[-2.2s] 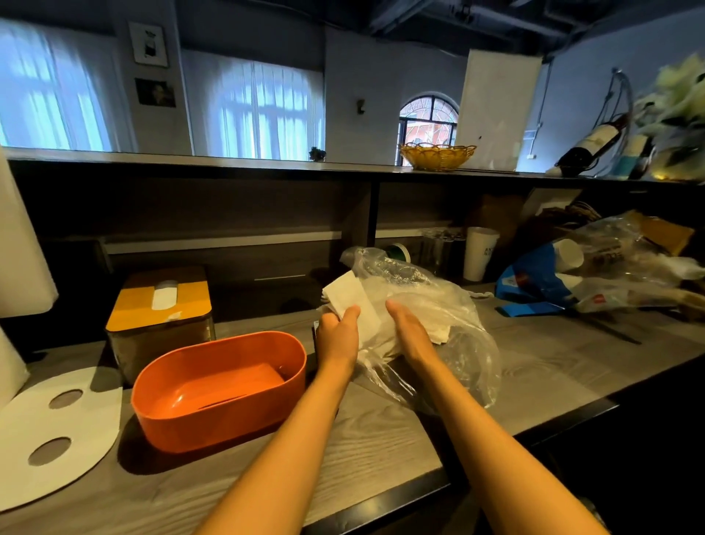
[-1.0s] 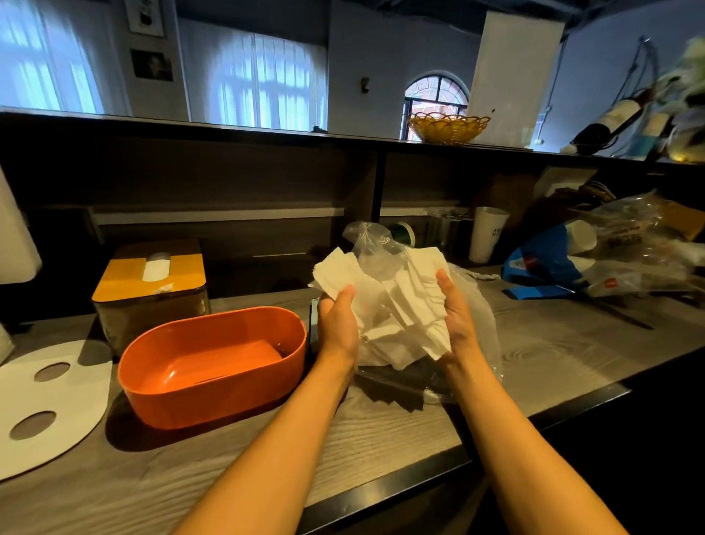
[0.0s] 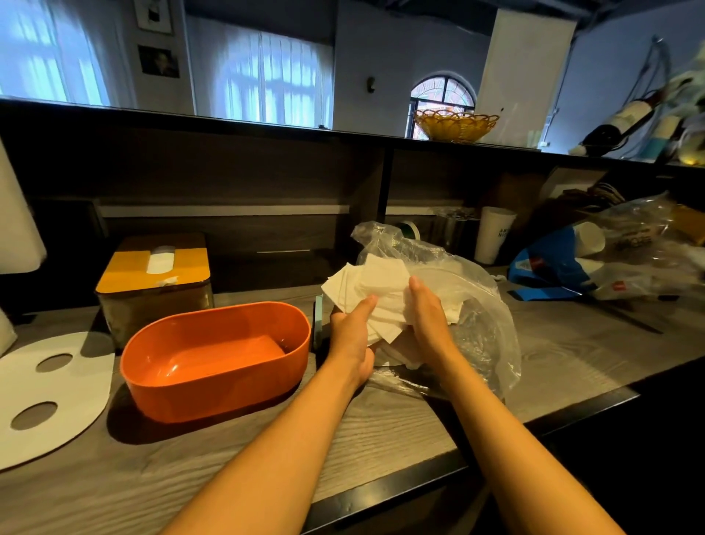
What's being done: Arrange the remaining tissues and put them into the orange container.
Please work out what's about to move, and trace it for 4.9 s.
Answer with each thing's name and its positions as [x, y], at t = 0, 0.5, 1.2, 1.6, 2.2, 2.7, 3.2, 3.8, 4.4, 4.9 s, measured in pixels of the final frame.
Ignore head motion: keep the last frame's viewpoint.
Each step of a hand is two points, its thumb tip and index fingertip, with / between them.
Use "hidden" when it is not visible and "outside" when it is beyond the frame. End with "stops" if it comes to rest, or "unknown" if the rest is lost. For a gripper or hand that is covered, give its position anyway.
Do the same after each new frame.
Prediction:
stack of white tissues: [374, 298] [373, 299] [392, 297] [385, 310] [370, 304] [378, 301] [369, 303] [374, 303] [378, 301] [383, 299]
left hand: [377, 299]/[374, 290] [374, 299]/[370, 289] [382, 305]/[379, 297] [362, 287]/[386, 290] [376, 301]/[373, 295] [357, 290]/[359, 290] [373, 303]/[368, 296] [380, 304]/[374, 294] [376, 292]/[376, 289] [374, 301]/[378, 293]
right hand: [406, 278]/[387, 284] [388, 291]/[397, 274] [434, 272]/[435, 270] [394, 290]/[391, 292] [392, 295]/[391, 291] [423, 280]/[422, 271] [383, 302]/[385, 296] [392, 298]/[389, 293] [397, 291]/[395, 287] [419, 278]/[419, 273]

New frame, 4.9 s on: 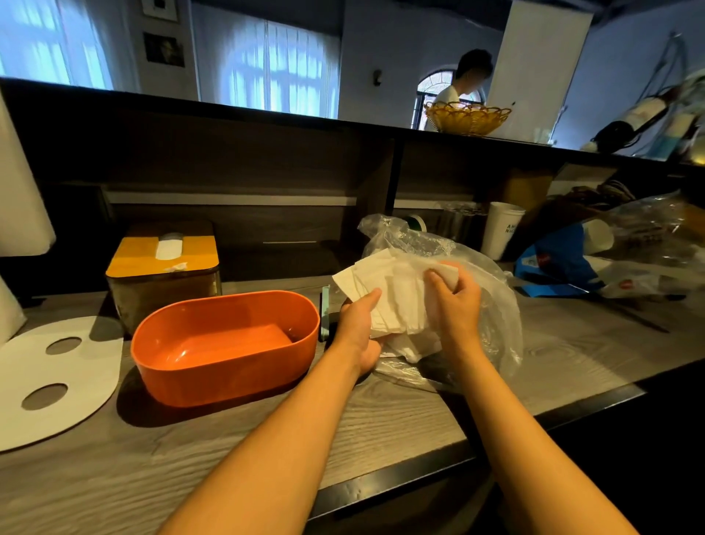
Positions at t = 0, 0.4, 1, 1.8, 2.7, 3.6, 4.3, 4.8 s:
left hand: [382, 292]/[386, 285] [391, 289]/[395, 289] [374, 280]/[392, 279] [392, 286]/[390, 289] [372, 279]/[388, 281] [367, 280]/[381, 275] [384, 284]/[383, 272] [363, 272]/[388, 276]
right hand: [429, 270]/[430, 265] [407, 278]/[406, 283] [403, 297]/[401, 260] [413, 287]/[408, 274] [433, 270]/[431, 259] [418, 274]/[412, 274] [422, 274]/[401, 276] [426, 271]/[421, 268]

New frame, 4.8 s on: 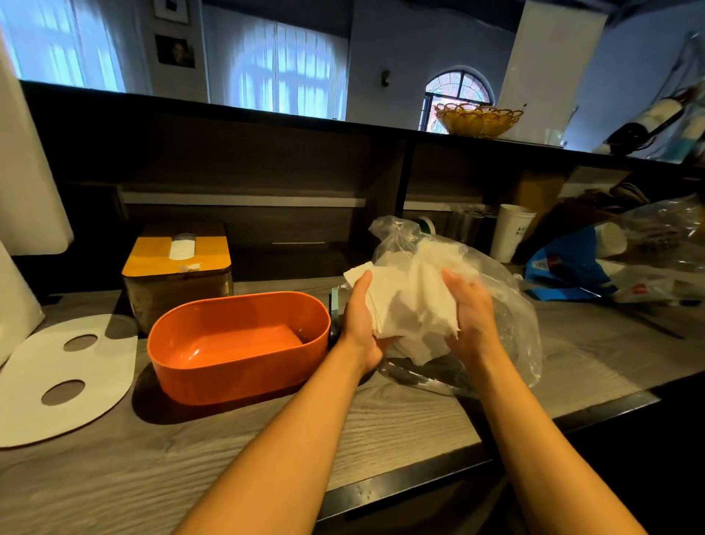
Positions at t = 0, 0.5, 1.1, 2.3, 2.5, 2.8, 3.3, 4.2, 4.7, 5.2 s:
stack of white tissues: [408, 293] [406, 296] [405, 298] [309, 376] [251, 394] [228, 402] [223, 407] [234, 427] [213, 409] [235, 389]
left hand: [373, 274]/[398, 278] [394, 294]/[394, 286] [411, 299]/[417, 296] [289, 381]/[275, 343] [232, 396]/[219, 353] [203, 374]/[197, 355] [184, 379]/[189, 360] [223, 395]/[236, 365] [186, 395]/[193, 361] [194, 404]/[228, 376]
right hand: [437, 273]/[431, 270] [441, 277]/[440, 274] [427, 272]/[419, 276] [333, 387]/[331, 355] [275, 404]/[277, 362] [250, 365]/[267, 346] [264, 355]/[264, 354] [286, 349]/[267, 395] [211, 409]/[230, 363] [243, 340]/[258, 322]

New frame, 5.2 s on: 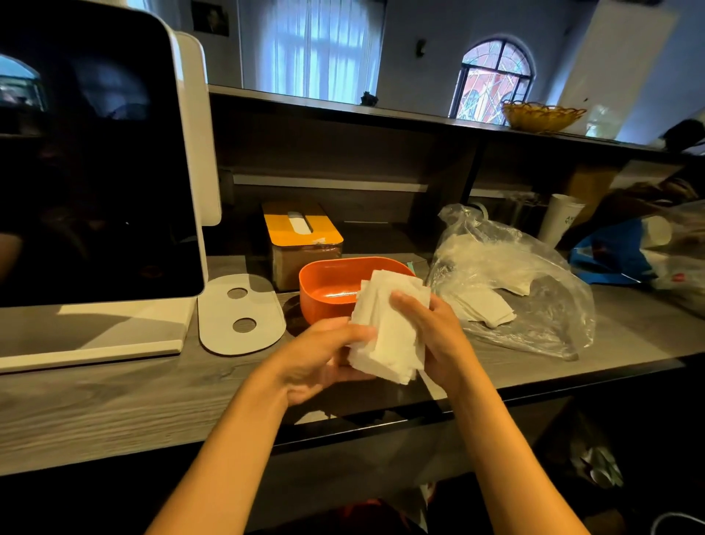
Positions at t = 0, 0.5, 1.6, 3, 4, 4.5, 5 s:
stack of white tissues: [390, 325] [370, 330] [352, 342] [354, 351] [361, 362] [361, 362] [367, 360]
left hand: [379, 330]/[384, 317] [374, 315]/[366, 310] [339, 313]/[332, 308] [328, 320]/[328, 320] [371, 372]/[370, 330] [372, 373]/[359, 302] [375, 364]/[362, 349]
right hand: [391, 294]/[394, 283] [386, 285]/[374, 290] [360, 311]/[365, 306] [374, 321]/[372, 308] [392, 307]/[383, 340] [377, 324]/[364, 334] [387, 319]/[366, 324]

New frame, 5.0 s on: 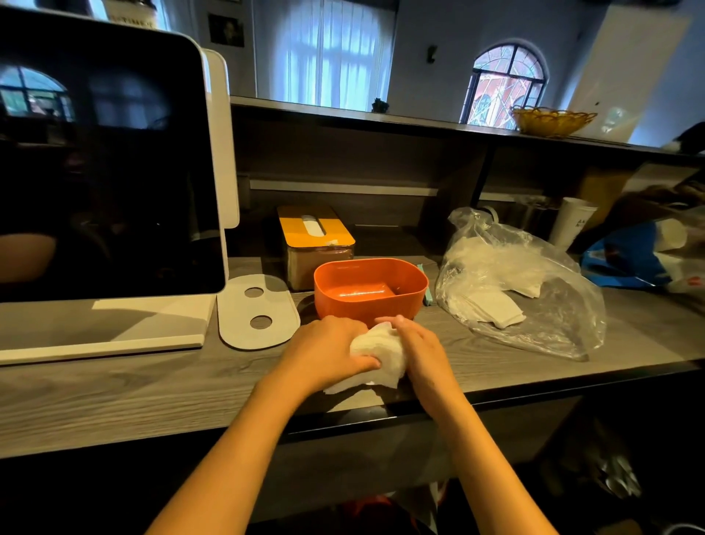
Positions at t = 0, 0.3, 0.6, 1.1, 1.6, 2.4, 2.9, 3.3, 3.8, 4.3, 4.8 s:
stack of white tissues: [377, 355] [368, 333] [371, 335] [359, 339] [365, 340] [368, 351] [371, 356] [354, 312] [374, 269] [349, 280] [344, 285]
left hand: [384, 359]/[372, 345] [367, 305]/[369, 315] [369, 314]/[372, 316] [347, 306]/[342, 299] [351, 327]/[346, 311] [342, 316]/[348, 322] [386, 358]/[376, 320] [340, 307]/[340, 291] [322, 257]/[336, 260] [304, 262]/[306, 256] [302, 263]/[307, 257]
right hand: [396, 316]/[376, 321] [391, 300]/[379, 301] [386, 303]/[381, 290] [375, 341]/[363, 303] [377, 326]/[378, 304] [381, 316]/[369, 323] [404, 303]/[389, 340] [371, 310]/[370, 287] [378, 259]/[377, 251] [345, 277]/[363, 268] [341, 267]/[358, 273]

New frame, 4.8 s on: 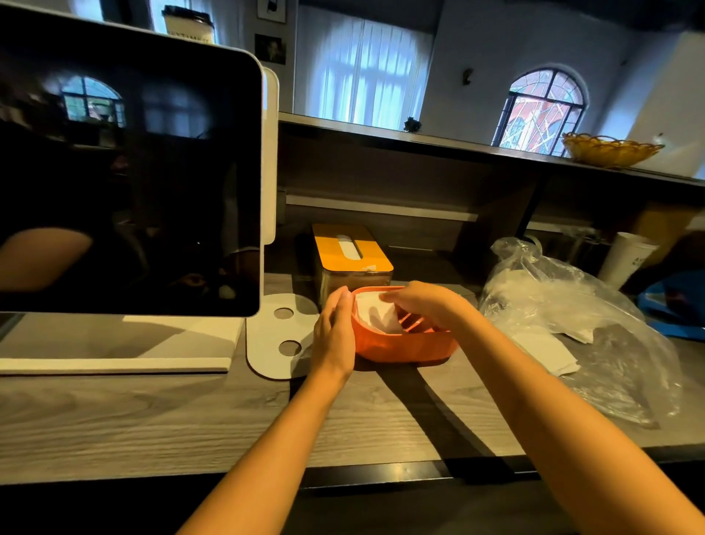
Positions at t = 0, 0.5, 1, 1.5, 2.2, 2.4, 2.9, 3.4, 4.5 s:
loose bunch of white tissues: [544, 352] [544, 352] [544, 352] [544, 352] [555, 326] [582, 310] [542, 332] [548, 332] [532, 338]
left hand: [340, 291]/[343, 283] [341, 289]/[350, 281] [425, 303]/[438, 291] [536, 326]/[549, 331] [530, 307]/[518, 314] [540, 304]/[532, 313] [532, 334]/[534, 321] [544, 333]/[537, 322] [532, 337]/[533, 327]
right hand: [378, 296]/[395, 303] [362, 271]/[368, 305] [475, 280]/[448, 290] [563, 340]/[569, 331] [549, 336]/[551, 329] [593, 322]/[579, 308] [546, 330]/[542, 318] [556, 331]/[550, 318] [543, 333]/[547, 337]

